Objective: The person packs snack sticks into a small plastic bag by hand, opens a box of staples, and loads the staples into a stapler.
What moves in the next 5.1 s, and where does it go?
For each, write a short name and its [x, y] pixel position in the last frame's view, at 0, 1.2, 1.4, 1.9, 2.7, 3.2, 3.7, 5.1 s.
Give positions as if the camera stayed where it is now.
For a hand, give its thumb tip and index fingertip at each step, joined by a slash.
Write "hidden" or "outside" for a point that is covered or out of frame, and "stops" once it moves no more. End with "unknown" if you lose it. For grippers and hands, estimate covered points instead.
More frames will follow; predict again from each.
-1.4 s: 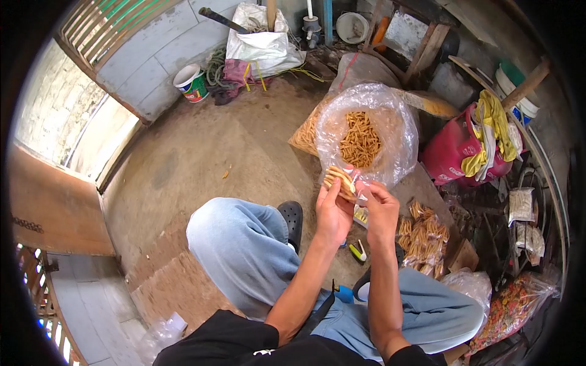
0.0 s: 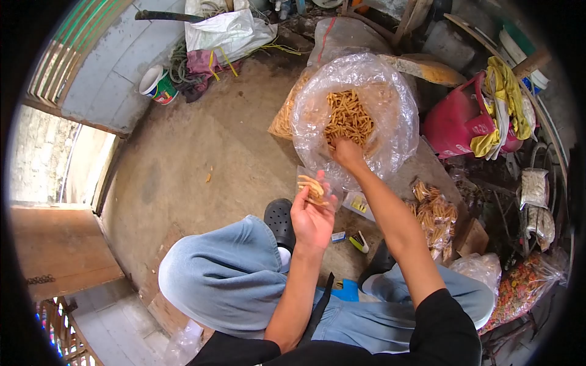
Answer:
small clear plastic bag of snack sticks: [314, 189] [307, 189] [305, 189] [318, 198] [324, 210] [315, 198] [312, 192] [308, 189]
golden snack stick: hidden [358, 170] [356, 197] [337, 192] hidden hidden hidden hidden
left hand: [305, 189]/[315, 174] [298, 187]/[303, 174] [295, 187]/[299, 173] [309, 198]/[306, 176] [321, 211]/[312, 183] [304, 198]/[306, 181] [296, 186]/[304, 178] [292, 185]/[299, 175]
right hand: [332, 149]/[337, 147] [367, 181]/[366, 174] [373, 208]/[371, 201] [356, 206]/[357, 200] [351, 211]/[347, 201] [366, 197]/[363, 190] [348, 140]/[345, 135] [350, 136]/[352, 129]

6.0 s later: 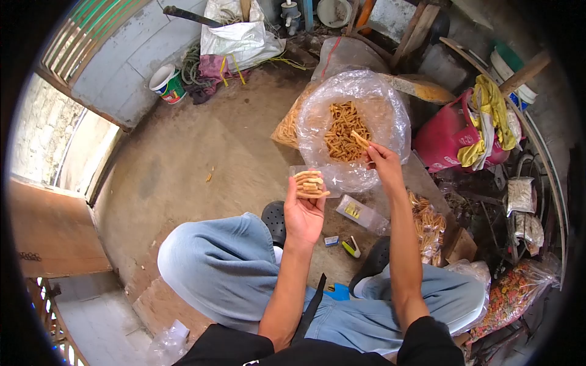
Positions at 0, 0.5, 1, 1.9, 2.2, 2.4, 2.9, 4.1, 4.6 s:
small clear plastic bag of snack sticks: [311, 184] [331, 189] [347, 197] [359, 211] [357, 212] [352, 209] [347, 209] [349, 205] [351, 205]
small bunch of golden snack sticks: [361, 140] [396, 178] [397, 202] hidden hidden hidden hidden hidden hidden
left hand: [290, 179]/[308, 170] [307, 186]/[324, 179] [326, 194]/[335, 178] [352, 214]/[351, 186] [357, 218]/[356, 192] [354, 215]/[352, 190] [346, 207]/[346, 189] [319, 190]/[342, 183] [323, 191]/[345, 183]
right hand: [369, 148]/[365, 143] [413, 189]/[409, 183] [418, 208]/[417, 199] [385, 210]/[386, 199] [384, 206]/[383, 197] [380, 208]/[376, 199] [374, 215]/[369, 200] [391, 200]/[394, 191] [379, 214]/[381, 201]

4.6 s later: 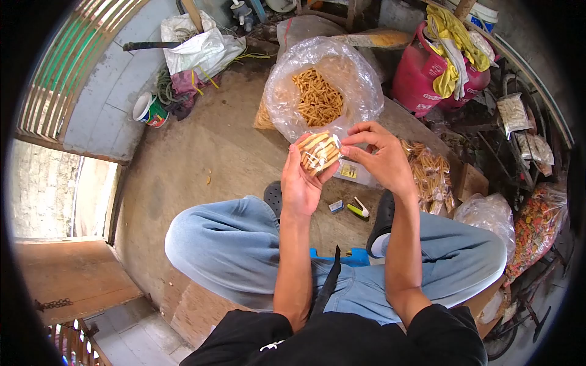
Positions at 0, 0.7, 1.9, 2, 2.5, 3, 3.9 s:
small clear plastic bag of snack sticks: [320, 152] [317, 151] [317, 145] [316, 143] [326, 139] [308, 149] [293, 153]
left hand: [290, 147]/[310, 135] [288, 147]/[306, 133] [324, 162]/[307, 134] [323, 161]/[307, 134] [306, 151]/[314, 137] [306, 156]/[304, 136] [278, 152]/[285, 137]
right hand: [346, 150]/[346, 139] [345, 147]/[344, 141] [347, 143]/[347, 140] [346, 144]/[346, 141] [346, 138]/[347, 133] [339, 134]/[332, 140] [309, 164]/[311, 154]

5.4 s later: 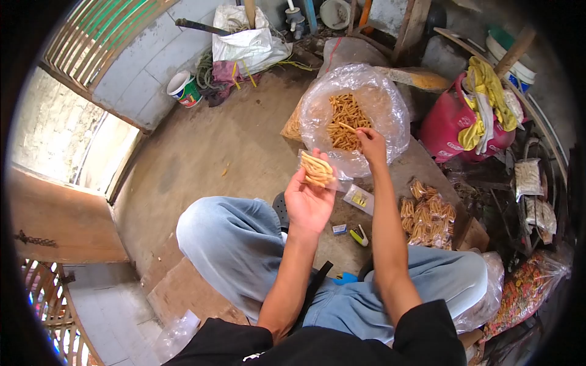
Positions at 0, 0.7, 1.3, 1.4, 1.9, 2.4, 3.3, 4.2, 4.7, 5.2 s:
small clear plastic bag of snack sticks: [319, 170] [336, 172] [344, 183] [345, 184] [350, 194] [354, 199] [354, 195] [354, 202] [350, 200] [348, 197]
golden snack stick: [349, 128] [389, 188] [365, 181] [362, 181] hidden hidden hidden hidden hidden hidden
left hand: [303, 167]/[312, 151] [317, 170]/[328, 156] [330, 178]/[329, 158] [332, 179]/[331, 159] [343, 192]/[347, 171] [350, 200]/[354, 183] [348, 195]/[353, 181] [356, 200]/[359, 189] [349, 187]/[349, 186] [344, 182]/[347, 182]
right hand: [358, 131]/[357, 131] [410, 200]/[408, 193] [379, 188]/[384, 180] [378, 189]/[384, 179] [368, 199]/[373, 185] [373, 196]/[374, 189] [378, 190]/[370, 190] [370, 190]/[373, 186] [363, 187]/[366, 181] [357, 187]/[358, 184]

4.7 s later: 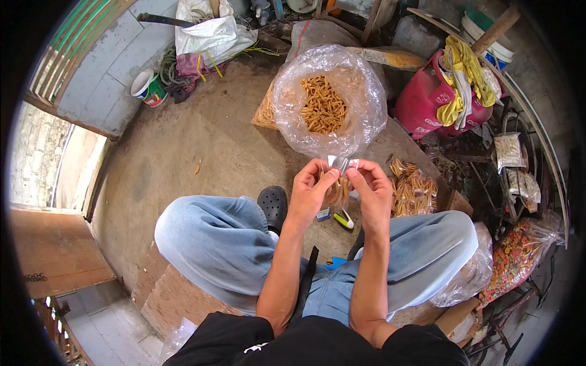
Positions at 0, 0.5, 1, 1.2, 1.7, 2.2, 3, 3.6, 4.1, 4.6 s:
left hand: [335, 172]/[335, 171] [330, 167]/[332, 167] [329, 166]/[332, 170] [329, 164]/[332, 171] [324, 159]/[328, 165] [326, 163]/[329, 168] [334, 170]/[335, 170] [333, 168]/[335, 171] [335, 173]/[338, 170] [325, 165]/[330, 168]
right hand: [351, 171]/[353, 164] [344, 172]/[345, 168] [340, 177]/[343, 172] [346, 173]/[346, 171] [354, 170]/[351, 169] [340, 177]/[341, 171] [341, 178]/[342, 170] [344, 174]/[345, 166] [345, 174]/[346, 165] [341, 181]/[338, 165]

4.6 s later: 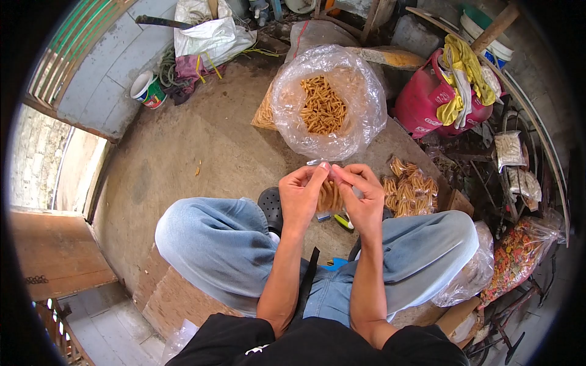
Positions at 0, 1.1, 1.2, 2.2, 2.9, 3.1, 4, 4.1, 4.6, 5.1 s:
small clear plastic bag of snack sticks: [329, 191] [330, 187] [332, 187] [333, 188] [331, 187] [335, 190] [341, 193] stops
left hand: [324, 166]/[329, 170] [325, 167]/[329, 165] [328, 167]/[331, 166] [334, 168]/[336, 169] [334, 171]/[334, 170] [332, 170]/[334, 165] [334, 176]/[334, 169] [335, 176]/[338, 169] [339, 176]/[336, 163] [333, 173]/[332, 166]
right hand: [341, 183]/[338, 166] [341, 179]/[342, 168] [343, 177]/[345, 171] [339, 178]/[339, 173] [338, 179]/[340, 174] [346, 175]/[346, 171] stops

